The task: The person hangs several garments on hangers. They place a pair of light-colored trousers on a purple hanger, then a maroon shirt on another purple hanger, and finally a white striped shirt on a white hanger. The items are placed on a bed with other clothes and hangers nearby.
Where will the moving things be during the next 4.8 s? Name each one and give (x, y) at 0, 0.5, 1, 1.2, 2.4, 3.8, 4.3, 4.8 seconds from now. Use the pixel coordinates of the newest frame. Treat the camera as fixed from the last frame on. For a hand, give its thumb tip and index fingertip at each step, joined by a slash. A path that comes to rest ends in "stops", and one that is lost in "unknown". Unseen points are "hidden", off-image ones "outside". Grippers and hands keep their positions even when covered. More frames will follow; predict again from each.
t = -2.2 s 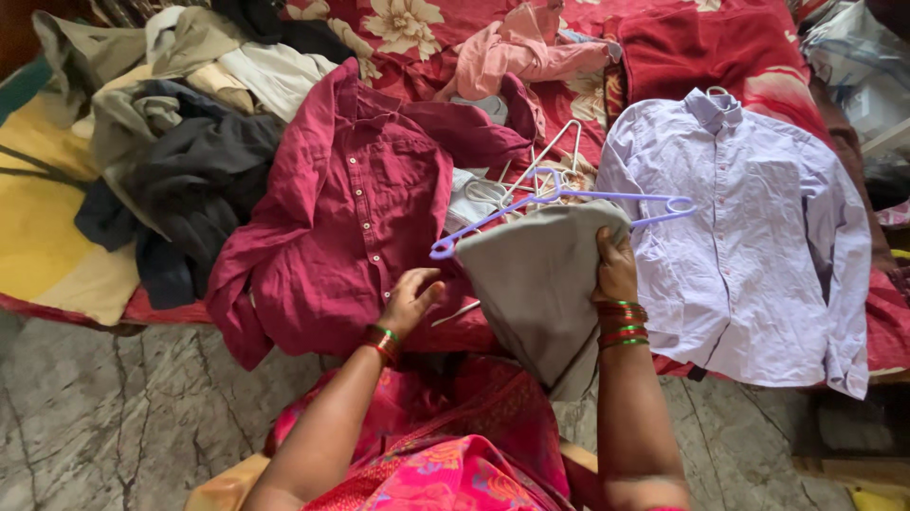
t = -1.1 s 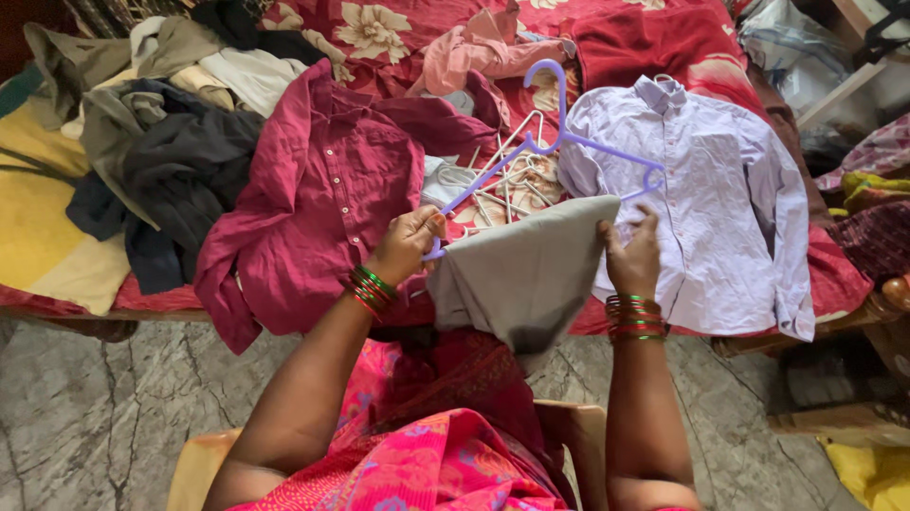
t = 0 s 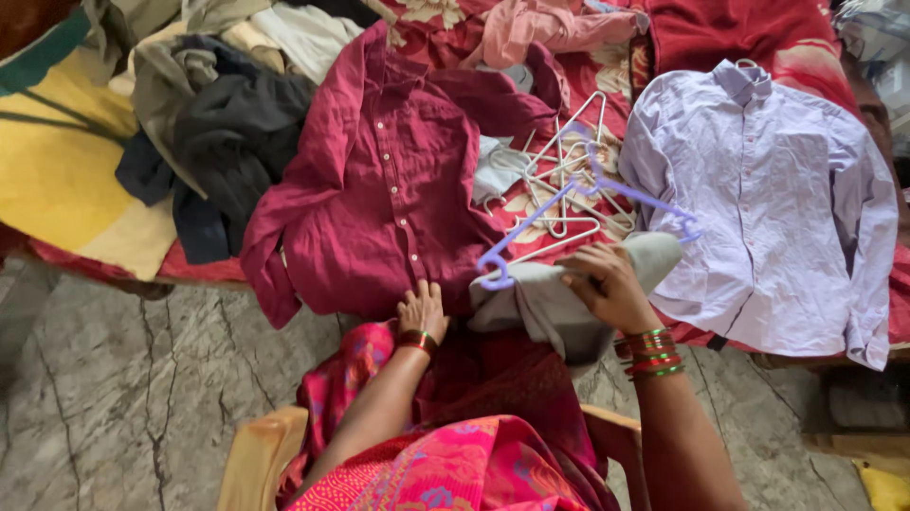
purple plastic hanger: (583, 196) (562, 216) (541, 223) (537, 236) (458, 266) (429, 255) (355, 266) (327, 263)
light grey trousers: (562, 298) (554, 289) (553, 292) (551, 293) (464, 330) (437, 312) (397, 319) (356, 340)
maroon button-up shirt: (387, 192) (390, 188) (388, 184) (391, 172) (384, 162) (379, 159) (388, 151) (375, 140)
left hand: (443, 315)/(433, 291) (446, 301)/(439, 283) (419, 262)/(424, 259) (409, 230)/(414, 225) (418, 186)/(418, 187) (365, 202)/(366, 203) (362, 194)/(360, 198) (358, 195)/(357, 198)
right hand: (562, 280)/(559, 265) (543, 267)/(544, 253) (531, 285)/(530, 269) (535, 303)/(532, 286) (455, 322)/(446, 308) (437, 320)/(423, 309) (387, 333)/(374, 325) (372, 341)/(350, 333)

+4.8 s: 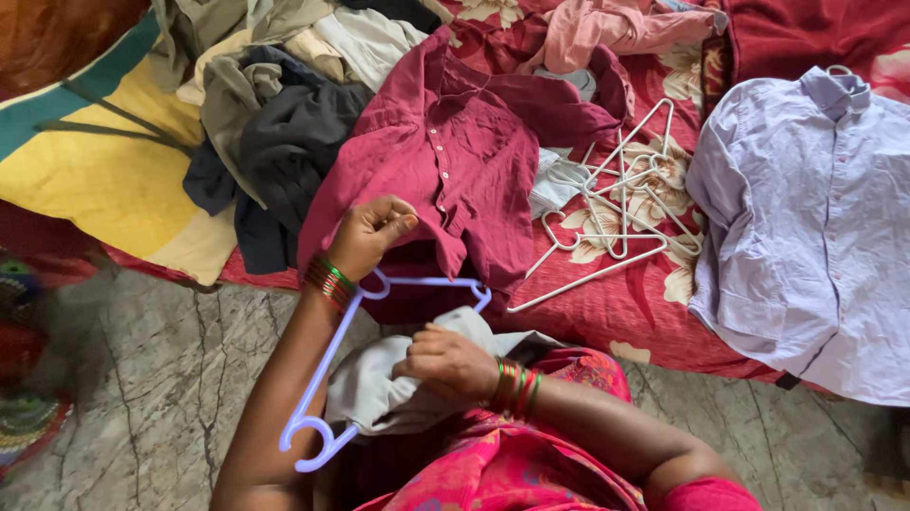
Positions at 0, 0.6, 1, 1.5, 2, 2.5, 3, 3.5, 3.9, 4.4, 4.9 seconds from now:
light grey trousers: (405, 380) (463, 307) (398, 338) hidden hidden hidden hidden hidden hidden hidden hidden
maroon button-up shirt: (441, 170) (453, 169) (479, 212) (469, 221) (478, 218) (467, 238) (471, 219) (462, 227) (453, 225) (456, 231) (468, 236)
left hand: (412, 220)/(411, 223) (453, 247)/(454, 248) (536, 414)/(534, 409) (403, 254)/(396, 249) (439, 283)/(423, 289) (415, 289)/(392, 283) (544, 270)/(548, 252) (551, 267)/(551, 262) (528, 279)/(533, 265) (508, 231)/(517, 223) (480, 251)/(471, 230)
right hand: (422, 382)/(399, 373) (499, 258)/(498, 251) (501, 266)/(500, 260) (500, 261)/(498, 255) (494, 271)/(492, 265) (555, 334)/(549, 332) (577, 259)/(578, 263) (550, 286)/(550, 291) (528, 318)/(529, 315) (550, 308)/(560, 309) (570, 279)/(580, 257)

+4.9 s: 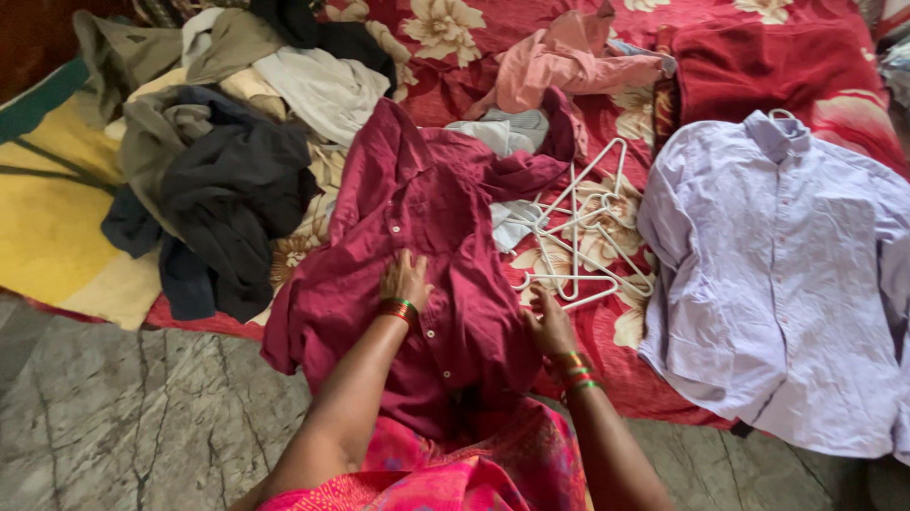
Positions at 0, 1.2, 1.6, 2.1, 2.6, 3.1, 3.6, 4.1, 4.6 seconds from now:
maroon button-up shirt: (419, 270) (420, 269) (420, 271) (423, 269) (426, 273) (424, 281) (421, 283) (429, 294) (435, 295)
left hand: (432, 286)/(422, 265) (412, 281)/(405, 277) (412, 265)/(407, 261) (388, 210)/(370, 205) (397, 208)/(391, 216) (403, 223)/(402, 228) (389, 231)/(394, 231) (457, 285)/(452, 281) (420, 214)/(406, 205)
right hand: (525, 314)/(535, 291) (514, 293)/(508, 283) (513, 286)/(507, 278) (520, 281)/(514, 271) (525, 282)/(519, 274) (528, 289)/(523, 283) (530, 298)/(524, 286) (528, 281)/(525, 271) (528, 286)/(525, 275)

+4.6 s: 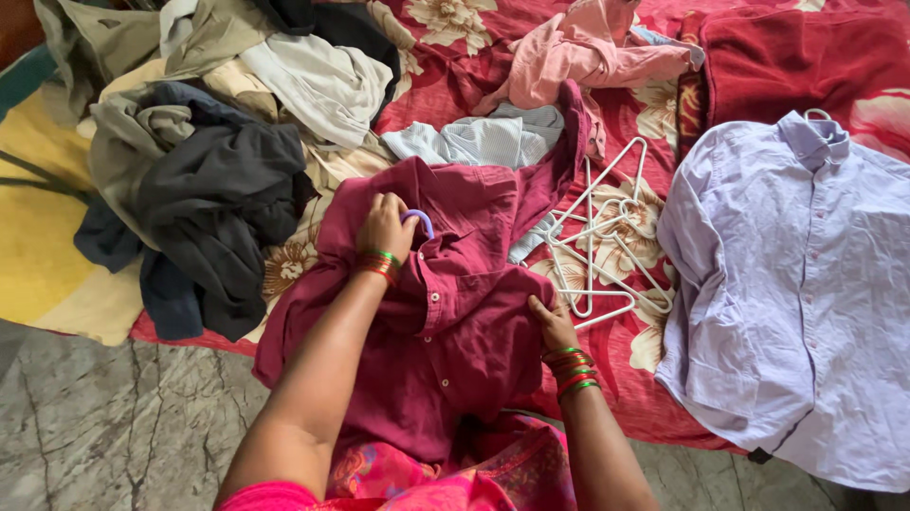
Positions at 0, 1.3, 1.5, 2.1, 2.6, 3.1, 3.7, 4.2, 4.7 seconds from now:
purple plastic hanger: (422, 226) (412, 253) (427, 258) (469, 271) (509, 256) (530, 265) (511, 267) (567, 262) (687, 243)
maroon button-up shirt: (431, 305) (417, 318) (419, 322) (418, 328) (438, 332) (404, 348) (424, 352) (443, 346) (488, 345)
left hand: (416, 217)/(400, 207) (418, 222)/(408, 215) (457, 248)/(453, 235) (381, 319)/(377, 303) (330, 309)/(324, 297) (217, 281)/(220, 276) (355, 340)/(332, 330) (375, 314)/(349, 294) (391, 356)/(385, 352)
right hand: (531, 296)/(527, 283) (495, 270)/(497, 249) (449, 275)/(451, 263) (460, 284)/(458, 273) (496, 277)/(495, 273) (516, 289)/(515, 284) (500, 288)/(500, 281) (552, 281)/(548, 273) (666, 262)/(660, 259)

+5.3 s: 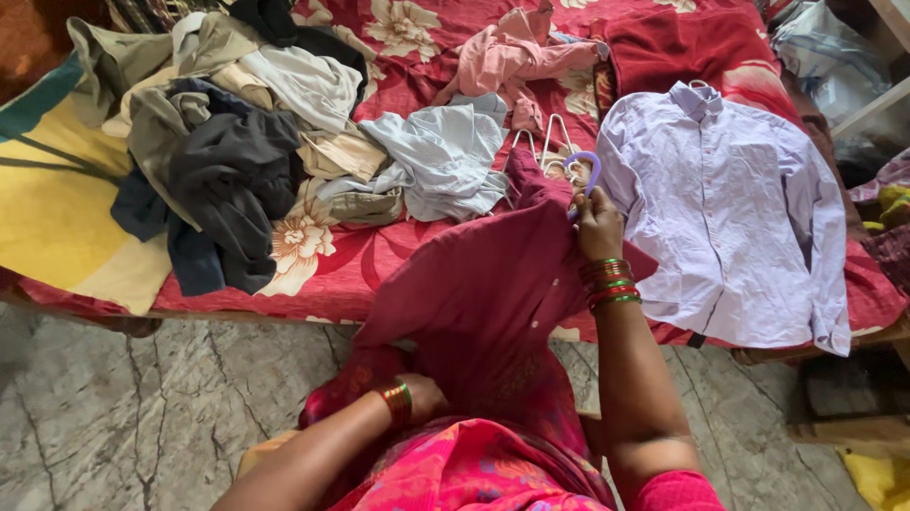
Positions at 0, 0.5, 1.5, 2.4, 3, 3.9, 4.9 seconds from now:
purple plastic hanger: (587, 185) (534, 211) (469, 294) (464, 314) (474, 316) (483, 334) (507, 301)
maroon button-up shirt: (491, 284) (484, 290) (474, 315) (471, 312) (486, 313) (496, 312) (494, 320)
left hand: (439, 420)/(440, 418) (466, 251)/(462, 235) (432, 238)/(410, 232) (429, 249)/(412, 235) (456, 253)/(461, 258) (499, 253)/(506, 253) (514, 252)/(520, 258)
right hand: (578, 194)/(576, 198) (540, 217)/(536, 213) (495, 294)/(486, 286) (488, 322)/(475, 317) (504, 320)/(495, 314) (510, 339)/(501, 333) (528, 308)/(527, 298)

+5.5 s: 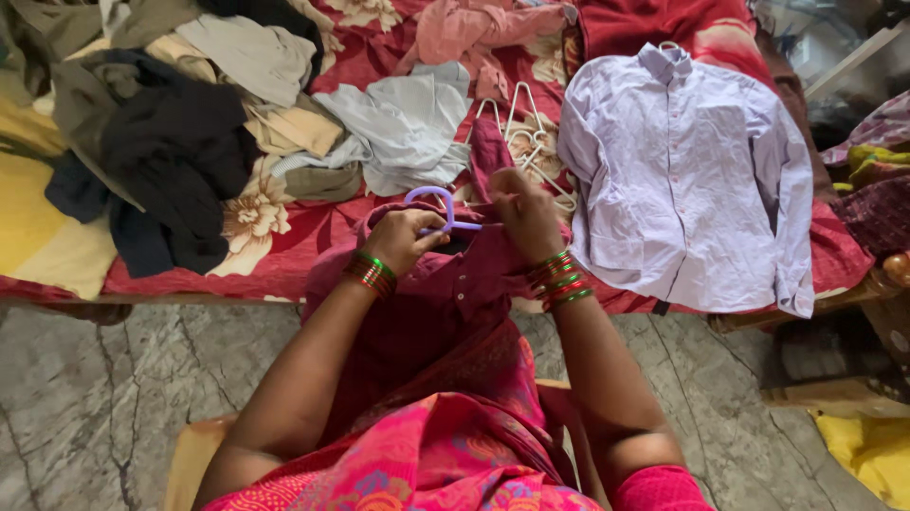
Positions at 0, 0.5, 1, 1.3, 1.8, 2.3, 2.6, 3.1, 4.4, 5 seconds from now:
purple plastic hanger: (444, 221) (448, 235) (406, 174) (360, 135) (357, 171) (324, 162) (354, 167) (339, 178) (334, 160) (441, 170)
maroon button-up shirt: (434, 291) (433, 282) (408, 258) (382, 235) (394, 248) (379, 253) (376, 254) (378, 258) (388, 245) (407, 266)
left hand: (444, 233)/(445, 227) (448, 247)/(444, 235) (404, 191)/(399, 184) (357, 152)/(354, 147) (353, 185)/(356, 181) (326, 177)/(323, 169) (352, 182)/(351, 173) (345, 189)/(342, 185) (343, 170)/(335, 172) (432, 183)/(427, 176)
right hand: (491, 196)/(497, 186) (501, 197)/(503, 179) (503, 172)/(507, 135) (544, 153)/(564, 137) (503, 183)/(496, 175) (464, 233)/(477, 232) (481, 193)/(493, 153) (562, 149)/(553, 158) (529, 172)/(534, 167) (437, 193)/(448, 149)

